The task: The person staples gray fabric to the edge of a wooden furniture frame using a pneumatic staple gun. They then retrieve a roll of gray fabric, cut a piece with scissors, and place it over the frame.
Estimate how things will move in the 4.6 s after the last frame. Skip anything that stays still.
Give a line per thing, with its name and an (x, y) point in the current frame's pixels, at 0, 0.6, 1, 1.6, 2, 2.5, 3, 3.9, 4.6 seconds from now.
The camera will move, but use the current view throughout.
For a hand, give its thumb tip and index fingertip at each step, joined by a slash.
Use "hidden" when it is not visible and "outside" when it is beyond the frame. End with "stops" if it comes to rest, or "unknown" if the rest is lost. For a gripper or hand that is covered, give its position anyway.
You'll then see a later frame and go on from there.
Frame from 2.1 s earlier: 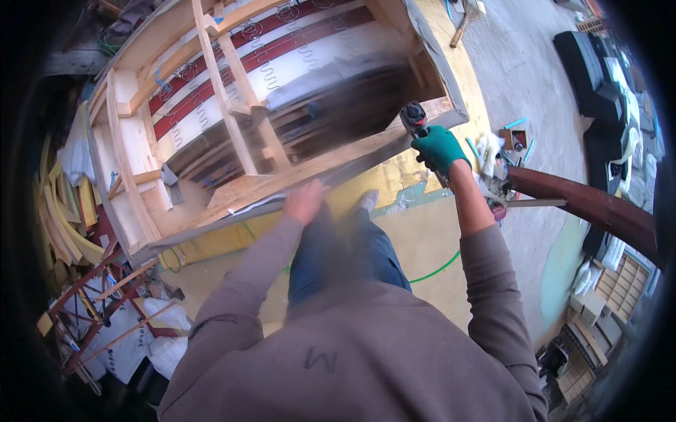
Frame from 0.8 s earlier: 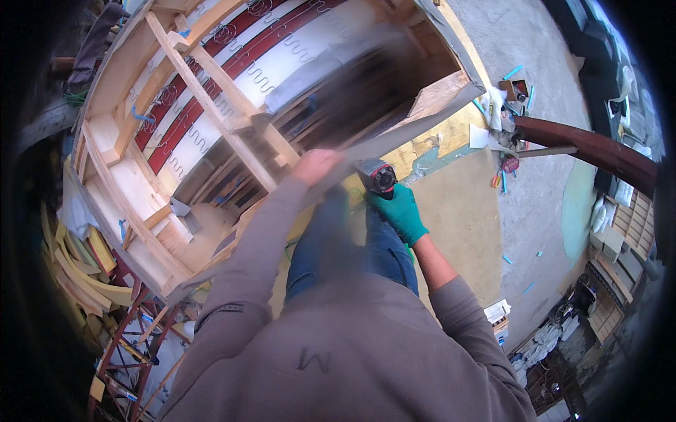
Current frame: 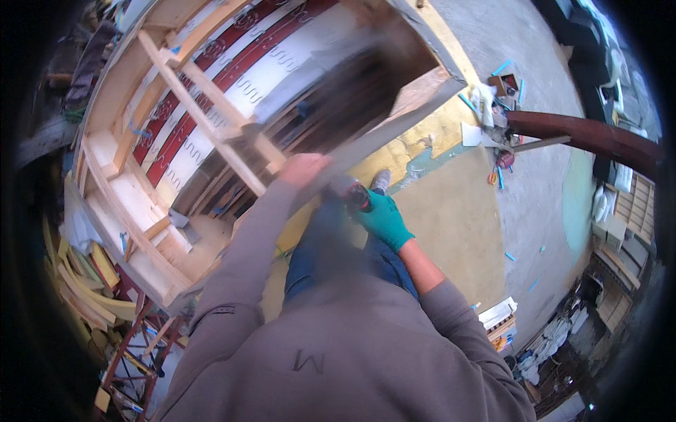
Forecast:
pneumatic staple gun: (354, 195) (469, 176) (468, 97) (448, 60) (455, 71) (451, 115) (447, 110) (442, 113) (416, 137)
green air hose: hidden (477, 256) (505, 200) (507, 191) (503, 198) (483, 191) (482, 189) (474, 192) hidden
left hand: (329, 159)/(318, 168) (409, 114)/(403, 106) (411, 117)/(403, 112) (430, 113)/(414, 117) (427, 104)/(410, 111) (420, 102)/(403, 108) (419, 100)/(404, 104) (383, 119)/(378, 123) (382, 117)/(375, 119)
right hand: (354, 206)/(353, 199) (462, 186)/(461, 186) (472, 112)/(468, 109) (465, 79)/(460, 86) (463, 88)/(461, 90) (446, 126)/(446, 129) (441, 121)/(443, 124) (439, 124)/(441, 124) (414, 144)/(414, 140)

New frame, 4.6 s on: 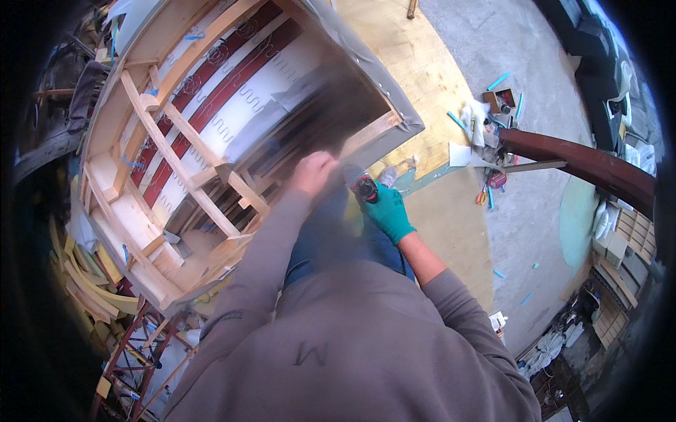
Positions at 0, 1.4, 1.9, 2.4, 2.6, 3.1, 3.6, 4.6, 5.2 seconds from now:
pneumatic staple gun: (363, 187) (335, 192) (321, 198) (306, 219) (290, 221) (276, 200) (282, 198) (266, 211) (282, 248)
green air hose: hidden (371, 279) (359, 287) (332, 308) (322, 310) (321, 313) (335, 300) (307, 322) (292, 307)
left hand: (335, 163)/(330, 164) (303, 179)/(300, 174) (272, 197)/(270, 193) (242, 263)/(241, 261) (254, 248)/(256, 243) (270, 235)/(269, 229) (256, 239)/(252, 234) (251, 244)/(248, 243) (246, 238)/(241, 237)
right hand: (360, 196)/(363, 189) (331, 207)/(337, 203) (316, 217)/(319, 211) (299, 230)/(305, 228) (285, 235)/(292, 233) (284, 222)/(289, 226) (281, 213)/(288, 213) (274, 224)/(283, 232) (274, 257)/(281, 257)

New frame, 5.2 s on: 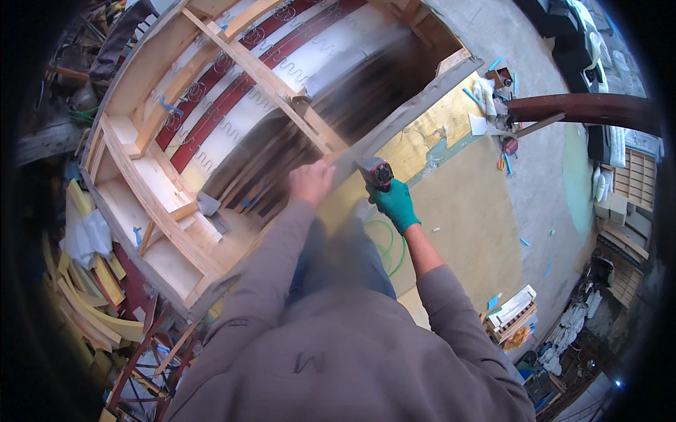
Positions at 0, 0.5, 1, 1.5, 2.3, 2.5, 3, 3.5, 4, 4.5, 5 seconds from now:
pneumatic staple gun: (378, 175) (363, 176) (358, 176) (352, 165) (331, 149) (328, 145) (356, 165) (345, 188) (326, 206) (319, 209) (316, 199)
green air hose: (393, 248) (385, 250) (379, 255) (372, 260) (376, 271) (378, 271) (371, 271) (358, 270) (350, 279) (346, 283) (343, 282)
left hand: (334, 168)/(323, 173) (334, 168)/(322, 171) (307, 216)/(303, 214) (309, 214)/(305, 213) (315, 203)/(305, 205) (310, 203)/(310, 200) (305, 193)/(294, 201) (306, 193)/(290, 202) (301, 186)/(294, 195) (282, 234)/(276, 232) (283, 233)/(274, 236)
right hand: (370, 186)/(374, 189) (357, 188)/(361, 191) (353, 189)/(357, 190) (353, 183)/(354, 183) (344, 166)/(348, 173) (343, 170)/(346, 165) (350, 184)/(355, 183) (337, 201)/(342, 203) (322, 220)/(326, 215) (313, 225)/(318, 222) (319, 219)/(322, 215)

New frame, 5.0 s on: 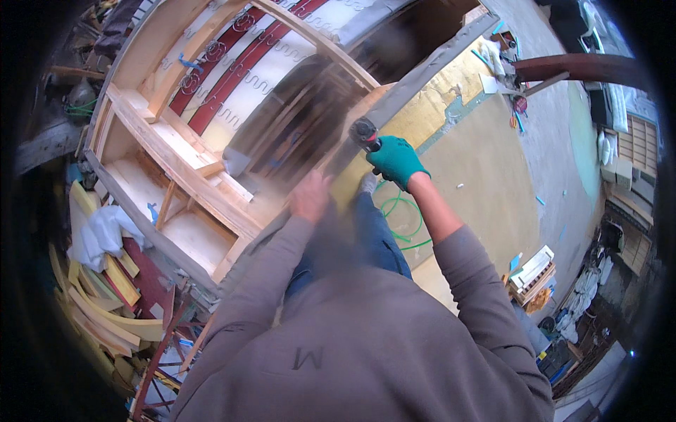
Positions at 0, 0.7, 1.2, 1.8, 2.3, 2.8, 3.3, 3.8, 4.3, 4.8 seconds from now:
pneumatic staple gun: (365, 135) (375, 144) (361, 170) (334, 203) (331, 184) (322, 182) (326, 204) (307, 228) (289, 237) (361, 254)
green air hose: (401, 222) (400, 218) (410, 207) (389, 211) (381, 235) (379, 251) (380, 237) (365, 236) (364, 240) (357, 273)
left hand: (329, 178)/(318, 183) (323, 168)/(311, 178) (320, 165)/(313, 175) (323, 163)/(317, 174) (300, 214)/(286, 210) (296, 189)/(285, 199) (295, 183)/(291, 193) (300, 184)/(297, 190) (301, 186)/(300, 187) (309, 174)/(305, 169)
right hand: (371, 154)/(372, 152) (375, 160)/(378, 161) (358, 180)/(356, 174) (337, 210)/(336, 202) (329, 200)/(333, 198) (329, 203)/(325, 198) (320, 218)/(324, 217) (304, 236)/(306, 225) (296, 250)/(294, 240) (350, 260)/(355, 256)

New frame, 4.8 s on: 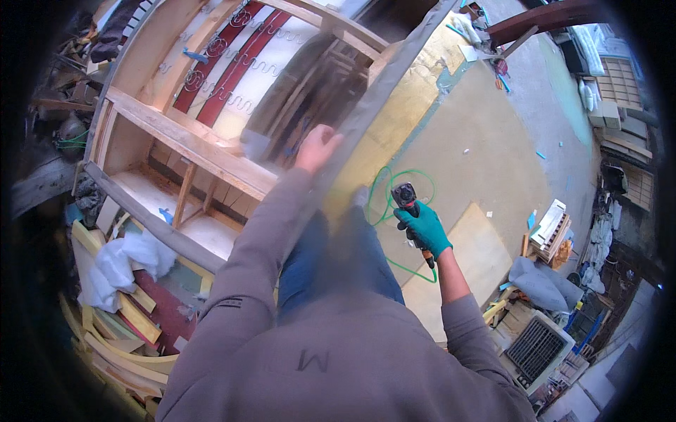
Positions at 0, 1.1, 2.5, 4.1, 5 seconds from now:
pneumatic staple gun: (407, 205) (336, 169) (482, 216) hidden (464, 174)
green air hose: (407, 227) (423, 234) (404, 272) (548, 197) (408, 221)
left hand: (337, 137)/(331, 136) (313, 180)/(307, 183) (362, 216)/(358, 210) (645, 275)/(647, 276) (503, 240)/(498, 237)
right hand: (398, 212)/(400, 211) (324, 168)/(328, 170) (491, 213)/(477, 204) (467, 303)/(465, 298) (490, 315)/(489, 314)

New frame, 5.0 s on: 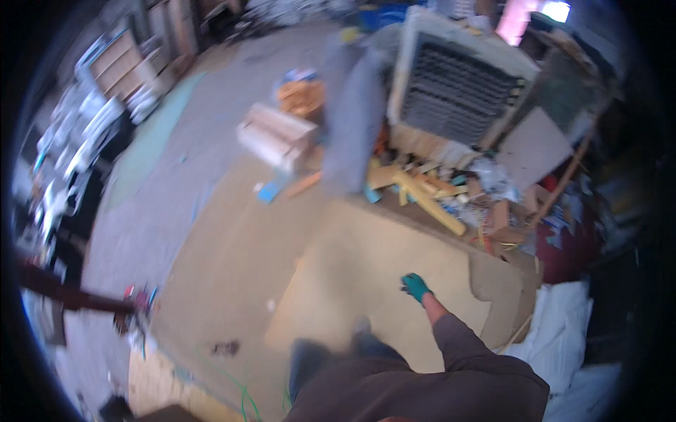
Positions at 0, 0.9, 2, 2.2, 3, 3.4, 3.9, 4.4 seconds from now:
left hand: (251, 408)/(252, 412) (271, 236)/(270, 238) (477, 300)/(475, 299) (492, 348)/(490, 347) outside outside outside outside
right hand: (398, 281)/(398, 278) (378, 334)/(372, 338) (356, 394)/(357, 387) (348, 386)/(347, 381) (304, 410)/(306, 406) (317, 410)/(318, 408) outside (246, 398)/(249, 395)

